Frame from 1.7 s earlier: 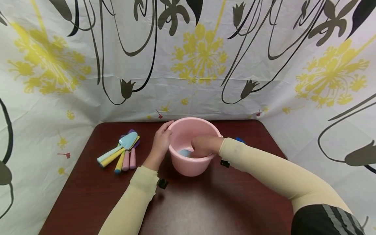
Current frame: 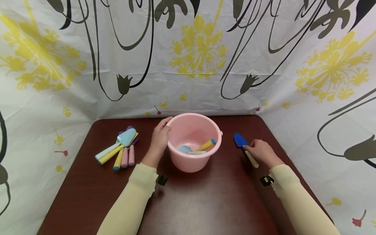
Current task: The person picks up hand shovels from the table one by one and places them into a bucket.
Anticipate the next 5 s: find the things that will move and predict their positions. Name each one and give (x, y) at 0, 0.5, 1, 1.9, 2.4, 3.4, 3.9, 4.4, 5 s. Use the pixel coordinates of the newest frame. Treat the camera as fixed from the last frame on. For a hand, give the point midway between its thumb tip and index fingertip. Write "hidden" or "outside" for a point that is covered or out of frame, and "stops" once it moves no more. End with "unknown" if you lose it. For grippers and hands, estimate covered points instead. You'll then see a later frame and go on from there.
dark blue shovel with wooden handle: (245, 149) (243, 148) (244, 148) (246, 146) (247, 144) (242, 126) (221, 126) (208, 127) (202, 128)
right hand: (250, 150) (251, 157) (252, 158) (255, 153) (255, 149) (253, 133) (244, 134) (233, 135) (220, 133)

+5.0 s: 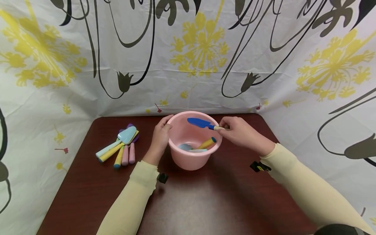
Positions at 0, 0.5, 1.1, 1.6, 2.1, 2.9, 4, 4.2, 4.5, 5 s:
dark blue shovel with wooden handle: (209, 126) (198, 130) (193, 132) (191, 136) (192, 139) (192, 143) stops
right hand: (221, 131) (210, 133) (206, 134) (204, 137) (204, 139) (202, 144) (199, 139) (203, 126) (214, 116) (217, 118)

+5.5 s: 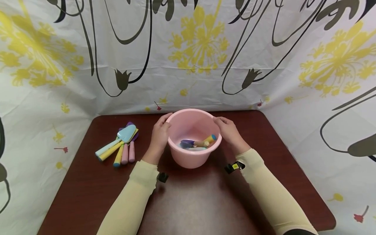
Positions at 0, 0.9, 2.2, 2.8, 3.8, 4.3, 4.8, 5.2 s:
light blue pointed shovel: (117, 140) (117, 140) (117, 140) (118, 141) (118, 139) (116, 139) (116, 133) (124, 128)
left hand: (175, 118) (175, 117) (107, 130) (112, 144) (113, 141) (111, 141) (111, 136) (117, 130)

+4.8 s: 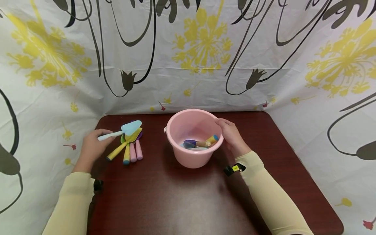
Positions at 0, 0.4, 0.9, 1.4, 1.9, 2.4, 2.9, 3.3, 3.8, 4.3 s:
light blue pointed shovel: (121, 132) (128, 126) (138, 122) (152, 122) (172, 124) (181, 126) (187, 129) (189, 131) (190, 132) (193, 133)
left hand: (116, 135) (121, 129) (131, 126) (146, 125) (166, 126) (176, 126) (184, 129) (190, 131) (191, 131) (194, 132)

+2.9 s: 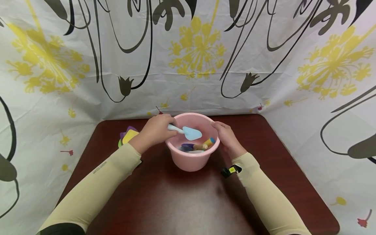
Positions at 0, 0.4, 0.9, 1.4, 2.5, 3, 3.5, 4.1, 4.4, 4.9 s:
light blue pointed shovel: (183, 131) (186, 134) (187, 134) (190, 136) (190, 141) (189, 142) stops
left hand: (181, 131) (186, 134) (188, 133) (191, 135) (190, 140) (187, 139) (191, 137) (187, 125) (174, 119) (144, 127)

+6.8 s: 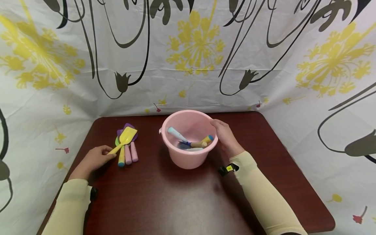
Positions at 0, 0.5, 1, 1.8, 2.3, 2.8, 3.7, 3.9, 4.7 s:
yellow square-bladed shovel: (122, 144) (123, 144) (122, 142) (122, 142) (122, 139) (125, 131) (153, 121) (157, 120) (171, 121)
left hand: (117, 154) (117, 155) (115, 150) (115, 146) (114, 143) (115, 136) (138, 125) (143, 125) (159, 123)

